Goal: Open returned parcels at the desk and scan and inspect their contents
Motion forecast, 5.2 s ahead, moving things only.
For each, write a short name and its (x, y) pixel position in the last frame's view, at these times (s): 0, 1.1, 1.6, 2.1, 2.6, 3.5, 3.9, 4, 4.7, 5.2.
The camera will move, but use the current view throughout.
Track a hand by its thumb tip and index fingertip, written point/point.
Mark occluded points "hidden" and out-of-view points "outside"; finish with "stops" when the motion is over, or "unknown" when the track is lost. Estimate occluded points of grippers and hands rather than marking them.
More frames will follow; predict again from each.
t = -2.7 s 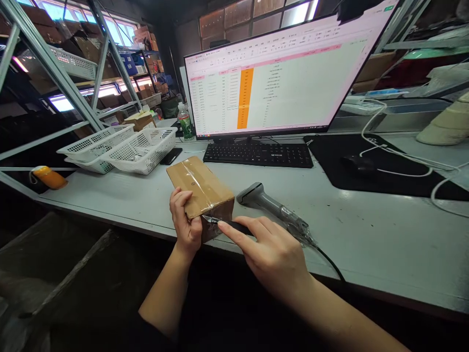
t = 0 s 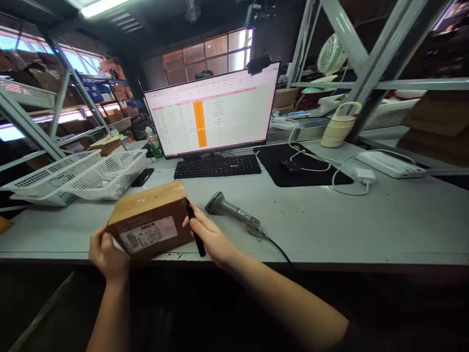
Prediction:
brown cardboard shipping box: (149, 223) (162, 214) (164, 212) (164, 212) (166, 212) (167, 211) (166, 212) (167, 211) (167, 224) (158, 222)
black utility knife: (196, 229) (198, 232) (193, 233) (200, 224) (204, 227) (207, 226) (207, 222) (208, 220) (196, 215) (172, 185)
left hand: (116, 233)/(122, 226) (164, 227)/(166, 218) (161, 228)/(164, 220) (163, 223)/(167, 220) (169, 219)/(176, 211) (169, 219)/(175, 213) (168, 221)/(175, 214) (167, 222)/(173, 215) (168, 272)/(176, 262) (139, 240)/(134, 229)
right hand: (186, 215)/(180, 224) (200, 235)/(183, 230) (192, 236)/(175, 231) (198, 227)/(184, 220) (200, 228)/(185, 221) (202, 227)/(187, 220) (200, 223)/(187, 216) (201, 221)/(188, 215) (201, 211)/(195, 208) (184, 181)/(181, 179)

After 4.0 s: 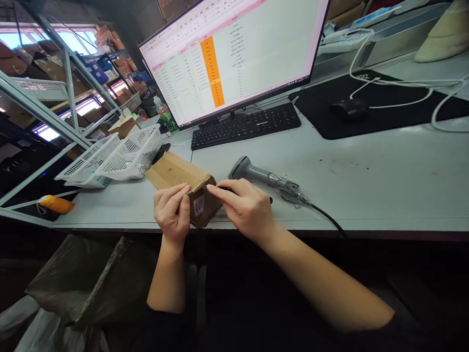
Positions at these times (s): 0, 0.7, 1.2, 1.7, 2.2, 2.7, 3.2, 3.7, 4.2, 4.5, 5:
brown cardboard shipping box: (184, 185) (183, 199) (178, 197) (160, 198) (155, 201) (157, 201) (161, 205) (171, 203) (174, 206) (171, 202) (175, 201)
black utility knife: (230, 191) (217, 185) (187, 154) (158, 186) (149, 191) (147, 191) (179, 168) (317, 153) (335, 158) stops
left hand: (186, 196)/(191, 188) (192, 245)/(198, 236) (162, 215)/(155, 205) (164, 212)/(158, 203) (160, 213)/(156, 206) (159, 212)/(156, 206) (162, 212)/(157, 203) (160, 199)/(159, 180) (165, 185)/(173, 172) (156, 171)/(166, 156) (161, 168)/(166, 165)
right hand: (223, 193)/(208, 187) (222, 181)/(216, 179) (200, 150)/(197, 149) (154, 199)/(157, 200) (152, 200)/(156, 202) (153, 201)/(158, 204) (183, 175)/(189, 183) (296, 146)/(289, 145) (177, 206)/(176, 190) (176, 198)/(178, 193) (190, 219)/(176, 219)

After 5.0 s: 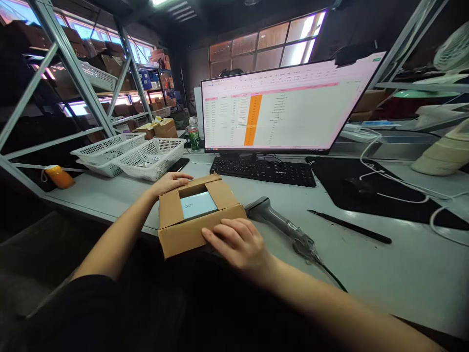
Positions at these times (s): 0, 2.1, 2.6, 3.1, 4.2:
brown cardboard shipping box: (199, 217) hidden (130, 190) stops
light blue product box: (198, 204) (267, 160) (220, 220) stops
gray barcode scanner: (278, 221) (278, 221) (278, 221) (282, 219) (294, 233)
right hand: (218, 240)/(204, 235) (301, 158)/(277, 150) (242, 207)/(237, 198) (277, 224)/(265, 204) (306, 201)/(302, 199)

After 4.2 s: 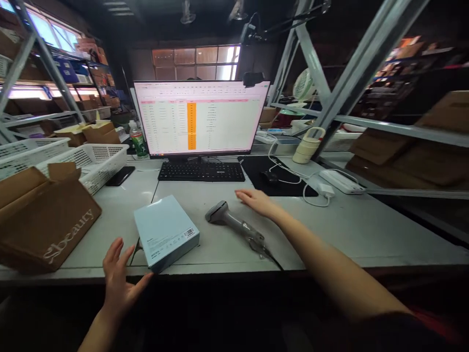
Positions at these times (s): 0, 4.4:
left hand: (150, 266)/(134, 245) (153, 267)/(155, 255)
right hand: (238, 194)/(235, 192) (265, 176)/(270, 171)

